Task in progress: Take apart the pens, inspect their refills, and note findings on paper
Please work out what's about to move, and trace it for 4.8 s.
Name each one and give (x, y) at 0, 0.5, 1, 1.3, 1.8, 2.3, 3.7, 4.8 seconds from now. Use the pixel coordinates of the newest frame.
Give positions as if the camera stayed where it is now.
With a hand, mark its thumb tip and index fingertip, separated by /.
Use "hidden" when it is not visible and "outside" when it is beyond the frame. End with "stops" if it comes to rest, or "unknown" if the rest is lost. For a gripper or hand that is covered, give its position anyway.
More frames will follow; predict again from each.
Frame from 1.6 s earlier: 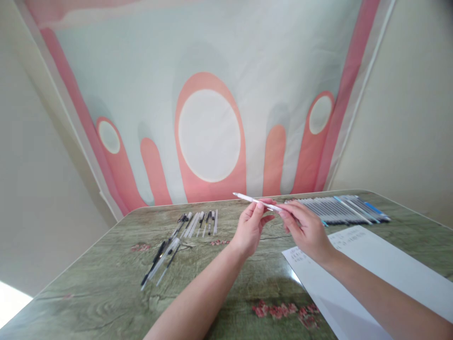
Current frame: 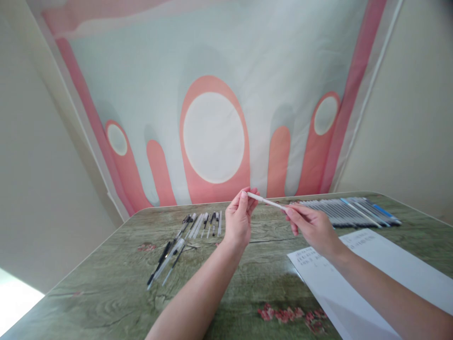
white pen barrel: (264, 200) (263, 202) (262, 202) (259, 206) (262, 217) stops
small translucent pen end cap: (285, 210) (284, 212) (284, 212) (281, 213) (281, 220) stops
left hand: (246, 196)/(249, 190) (246, 195)/(249, 192) (247, 195)/(251, 192) (261, 203)/(266, 201) (261, 213)/(266, 213) (263, 216)/(268, 218) (261, 215)/(266, 218) (264, 215)/(270, 216)
right hand: (290, 212)/(283, 213) (288, 215)/(281, 214) (287, 217)/(280, 215) (286, 219)/(279, 214) (282, 223)/(283, 219) (280, 224)/(284, 225) (281, 229)/(275, 224) (285, 217)/(285, 233)

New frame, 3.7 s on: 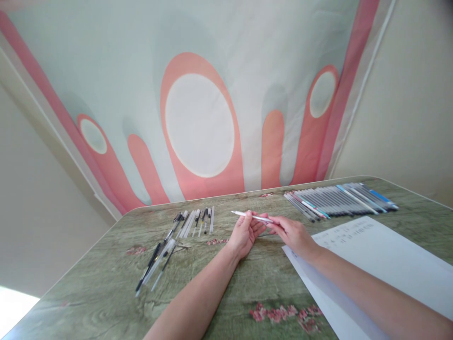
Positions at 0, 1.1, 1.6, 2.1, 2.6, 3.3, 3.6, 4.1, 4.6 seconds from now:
white pen barrel: (251, 216) (251, 216) (250, 215) (251, 216) (249, 216) (241, 213) (242, 215) stops
left hand: (250, 213)/(256, 216) (253, 214)/(260, 214) (251, 213)/(258, 214) (255, 216)/(261, 216) (252, 213)/(258, 214) (238, 209)/(246, 210) (240, 210)/(247, 211) stops
right hand: (272, 227)/(266, 222) (276, 214)/(277, 230) (274, 223)/(275, 224) (275, 218)/(279, 231) (272, 220)/(273, 229) (274, 219)/(271, 220) (274, 218)/(270, 219) (272, 223)/(268, 222) (274, 224)/(269, 222)

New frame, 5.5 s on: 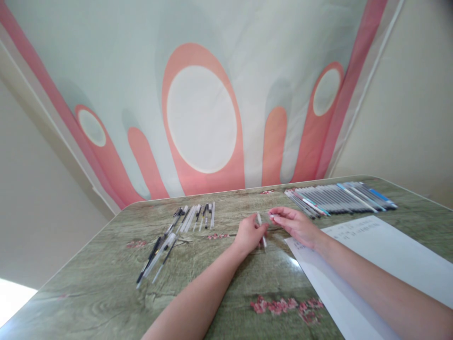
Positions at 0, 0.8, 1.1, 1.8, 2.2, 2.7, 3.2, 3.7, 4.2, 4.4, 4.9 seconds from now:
white pen barrel: (262, 230) (261, 227) (260, 227) (256, 250) stops
small white pen plunger: hidden hidden hidden hidden hidden hidden (268, 218) (263, 213) stops
left hand: (268, 225)/(265, 221) (267, 229)/(262, 223) (265, 228)/(262, 220) (264, 216)/(264, 214) (265, 218)/(268, 215) (266, 218)/(268, 215) (265, 216)/(266, 216) (267, 215)/(265, 208) (262, 211)/(263, 208) (261, 211)/(263, 209) (264, 213)/(267, 211)
right hand: (277, 219)/(273, 212) (276, 220)/(272, 214) (276, 221)/(273, 214) (273, 221)/(272, 216) (274, 220)/(270, 214) (276, 216)/(271, 210) (278, 214)/(274, 210) (282, 210)/(281, 205) (276, 216)/(273, 209) stops

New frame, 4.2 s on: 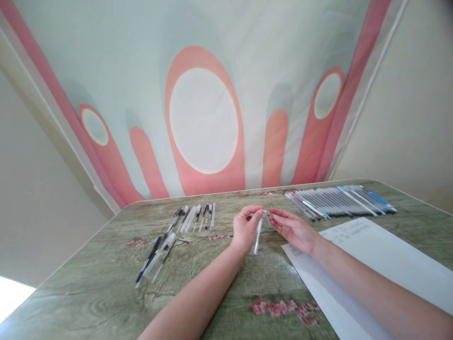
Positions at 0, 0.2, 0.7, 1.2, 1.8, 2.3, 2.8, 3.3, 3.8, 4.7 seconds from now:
left hand: (262, 213)/(263, 210) (262, 213)/(264, 211) (264, 215)/(267, 212) (266, 216)/(272, 210) (263, 213)/(265, 211) (260, 211)/(259, 207) (263, 213)/(263, 211) (262, 215)/(264, 212) (268, 221)/(270, 221) (267, 220)/(266, 217)

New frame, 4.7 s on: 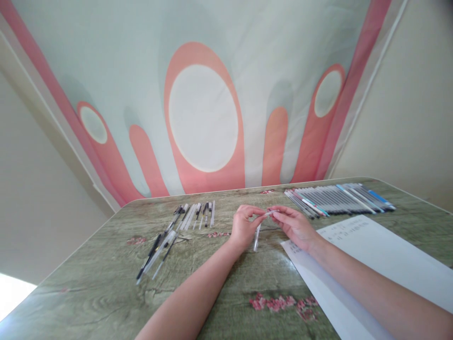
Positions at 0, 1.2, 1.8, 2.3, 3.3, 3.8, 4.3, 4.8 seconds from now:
white pen barrel: (257, 236) (257, 236) (257, 236) (257, 236) (258, 227) (253, 213) (250, 212) (249, 211)
small translucent pen end cap: (270, 213) (271, 212) (271, 210) (269, 214) (273, 209) (264, 223) stops
left hand: (266, 217)/(266, 214) (269, 219)/(266, 217) (270, 217)/(267, 211) (265, 212)/(267, 211) (261, 229)/(258, 232) (252, 211)/(252, 213) (251, 211)/(250, 212) (253, 212)/(249, 210)
right hand: (277, 215)/(275, 209) (278, 213)/(276, 208) (278, 212)/(276, 208) (274, 217)/(269, 215) (278, 213)/(277, 212) (269, 224)/(267, 225) (269, 222)/(268, 223) (269, 223)/(268, 222)

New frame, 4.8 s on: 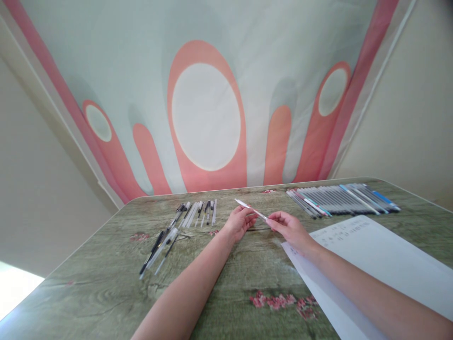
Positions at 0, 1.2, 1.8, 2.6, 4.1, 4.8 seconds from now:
small translucent pen end cap: (267, 219) (270, 216) (271, 216) (271, 219) stops
left hand: (254, 210)/(251, 209) (258, 209)/(257, 207) (259, 210)/(259, 207) stops
right hand: (270, 222)/(269, 220) (272, 219)/(272, 218) (274, 218)/(274, 214) (275, 219)/(275, 218) (279, 212)/(273, 219) (278, 213)/(276, 228)

